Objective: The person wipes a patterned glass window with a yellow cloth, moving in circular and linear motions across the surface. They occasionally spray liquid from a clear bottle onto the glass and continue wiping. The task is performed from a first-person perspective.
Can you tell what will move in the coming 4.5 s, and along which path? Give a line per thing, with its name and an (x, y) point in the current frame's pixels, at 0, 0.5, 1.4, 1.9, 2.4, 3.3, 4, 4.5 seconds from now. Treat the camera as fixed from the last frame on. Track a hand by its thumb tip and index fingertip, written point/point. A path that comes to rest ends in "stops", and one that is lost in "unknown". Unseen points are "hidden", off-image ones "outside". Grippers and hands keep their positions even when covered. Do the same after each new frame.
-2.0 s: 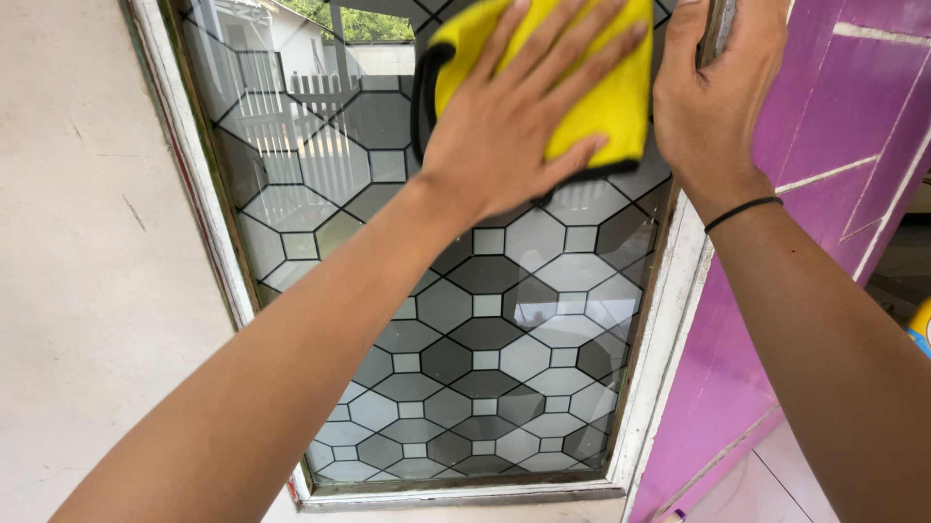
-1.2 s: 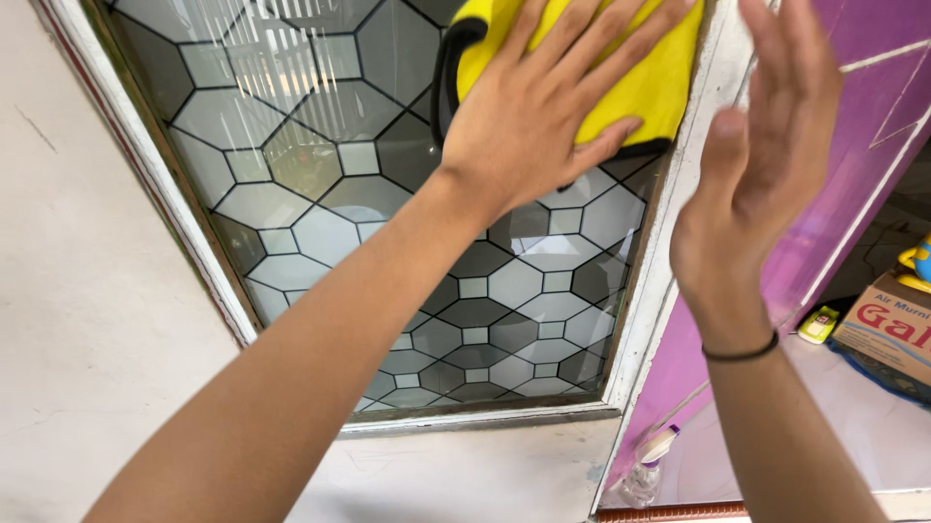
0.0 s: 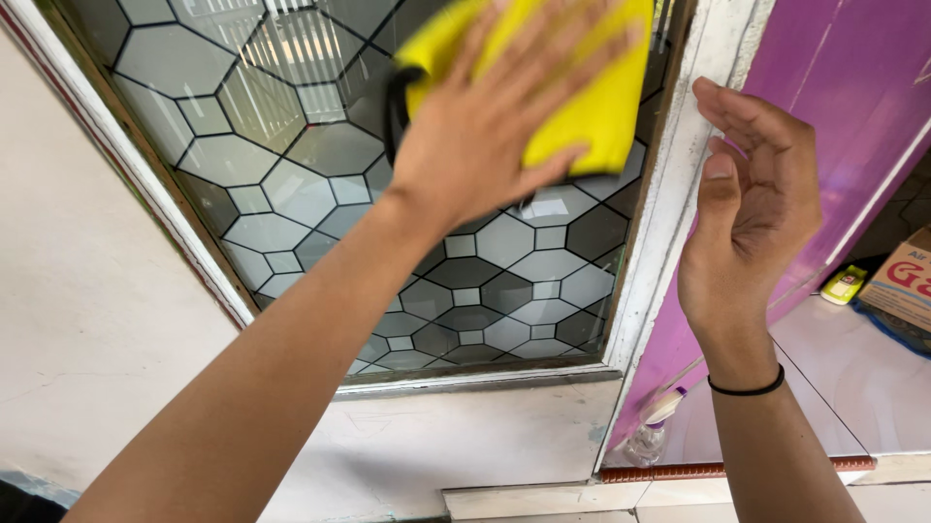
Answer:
yellow cloth with black trim: (527, 87) (508, 104) (403, 118) hidden hidden (372, 201) (426, 213) (436, 95)
left hand: (583, 164)/(617, 57) (579, 168)/(593, 53) (319, 191)/(290, 118) (268, 201)/(228, 136) (262, 233)/(229, 162) (302, 251)/(271, 187) (351, 249)/(320, 177) (406, 221)/(378, 135)
right hand: (719, 146)/(727, 101) (587, 197)/(607, 151) (352, 184)/(323, 79) unknown

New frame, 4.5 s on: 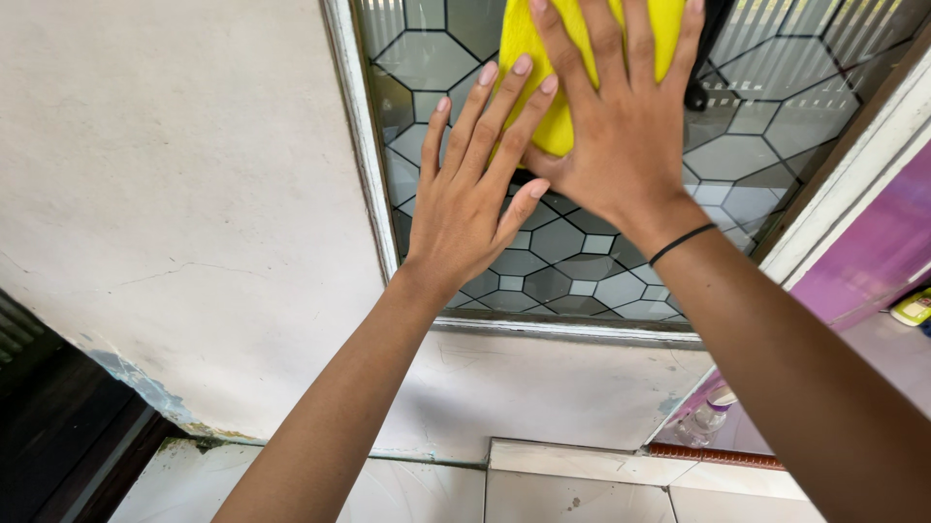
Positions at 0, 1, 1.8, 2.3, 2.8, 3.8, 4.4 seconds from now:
yellow cloth with black trim: (599, 65) (576, 108) (637, 145) (618, 206) (556, 246) (449, 224) (466, 189)
clear spray bottle with purple nozzle: (706, 415) (706, 415) (681, 415) (761, 377) (788, 331) (602, 374) (701, 244)
left hand: (547, 180)/(539, 96) (625, 147)/(630, 52) (686, 204)/(708, 122) (657, 258)/(691, 189) (594, 293)/(618, 231) (475, 249)/(456, 190) (501, 219)/(476, 147)
right hand: (520, 137)/(545, 8) (809, 261)/(827, 249) (678, 399)/(717, 395) (766, 332)/(775, 325) (782, 273)/(765, 270) (561, 328)/(562, 331) (628, 168)/(630, 187)

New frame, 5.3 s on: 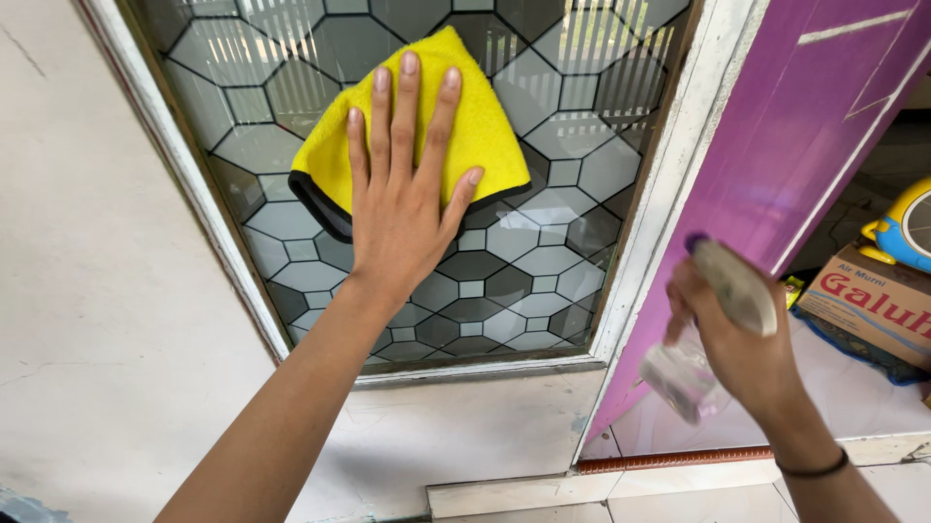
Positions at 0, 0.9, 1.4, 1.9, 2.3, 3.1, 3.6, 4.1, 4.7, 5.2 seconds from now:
yellow cloth with black trim: (410, 138) (471, 150) (486, 152) (571, 5) (558, 65) outside outside outside outside outside
clear spray bottle with purple nozzle: (706, 331) (630, 420) stops
left hand: (478, 167)/(448, 81) (530, 191)/(530, 116) (546, 193)/(566, 115) (652, 20)/outside (599, 111)/outside (152, 17)/outside (107, 41)/outside (69, 26)/outside (68, 29)/outside (72, 24)/outside
right hand: (681, 277)/(674, 291) (618, 414)/(644, 397) (678, 291)/(707, 254) (707, 124)/(737, 54) (586, 119)/(630, 23) outside outside (342, 45)/outside outside outside

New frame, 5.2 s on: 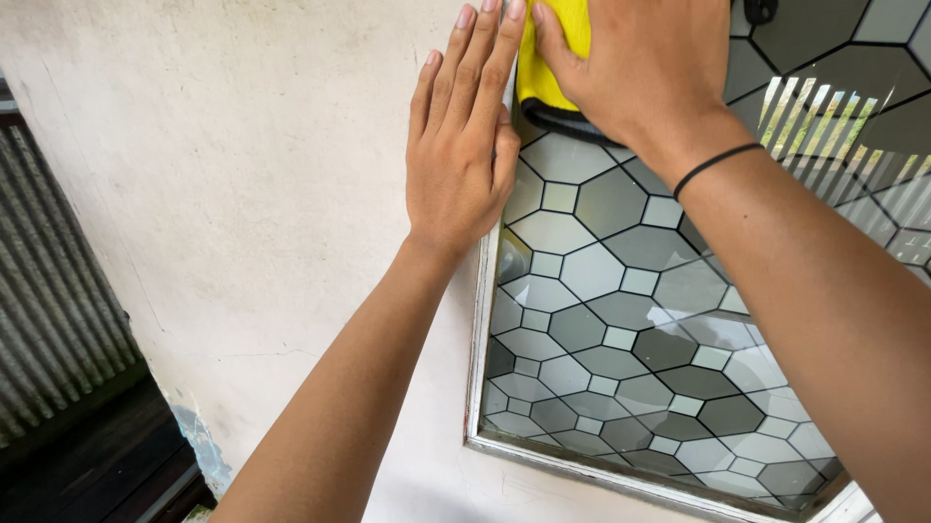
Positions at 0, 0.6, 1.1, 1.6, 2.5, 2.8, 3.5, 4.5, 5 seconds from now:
yellow cloth with black trim: (604, 61) (607, 93) (604, 157) (603, 163) (601, 174) (590, 202) (615, 165) (601, 168) (674, 89)
left hand: (487, 117)/(511, 19) (485, 115)/(505, 15) (488, 110)/(511, 12) (497, 122)/(506, 48) (480, 187)/(487, 120) (480, 198)/(485, 136) (544, 221)/(537, 149) (645, 216)/(640, 125) (773, 128)/(785, 27)
right hand: (555, 19)/(586, 4) (521, 121)/(541, 9) (532, 204)/(524, 100) unknown

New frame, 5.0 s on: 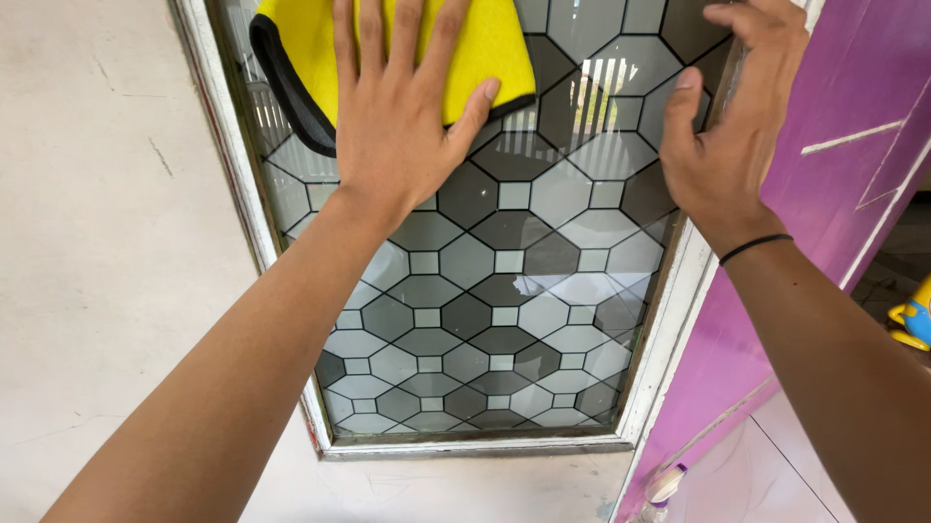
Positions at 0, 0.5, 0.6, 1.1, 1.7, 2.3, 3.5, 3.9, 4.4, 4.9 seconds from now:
yellow cloth with black trim: (393, 58) (455, 108) (472, 132) (531, 129) (588, 127) (581, 171) (578, 265) (573, 280) (556, 317) (541, 236)
left hand: (488, 81)/outside (531, 173)/(543, 72) (543, 198)/(562, 102) unknown
right hand: (694, 73)/(718, 24) (713, 83)/(733, 26) (711, 75)/(729, 29) (711, 86)/(732, 44) (729, 131)/(751, 87) (706, 238)/(733, 216) (686, 260)/(702, 238) (678, 277)/(695, 252) (691, 277)/(710, 248) (693, 269)/(721, 238)

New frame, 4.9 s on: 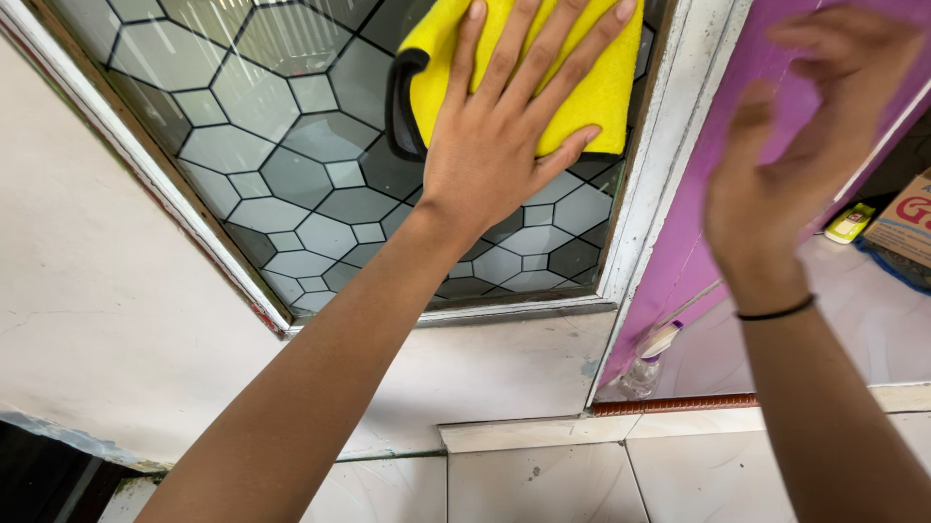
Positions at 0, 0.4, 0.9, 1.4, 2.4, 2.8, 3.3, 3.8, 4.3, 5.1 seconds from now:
yellow cloth with black trim: (521, 76) (523, 116) (521, 183) (526, 199) (387, 209) (347, 204) outside outside outside outside
left hand: (587, 142)/(613, 39) (588, 175)/(606, 87) (564, 222)/(583, 163) (432, 254)/(421, 187) (319, 282)/(279, 226) (263, 248)/(199, 189) outside outside outside unknown
right hand: (732, 96)/(784, 40) (614, 159)/(651, 107) (556, 225)/(569, 188) (499, 218)/(518, 146) (351, 260)/(317, 187) (311, 250)/(258, 172) (104, 91)/outside unknown

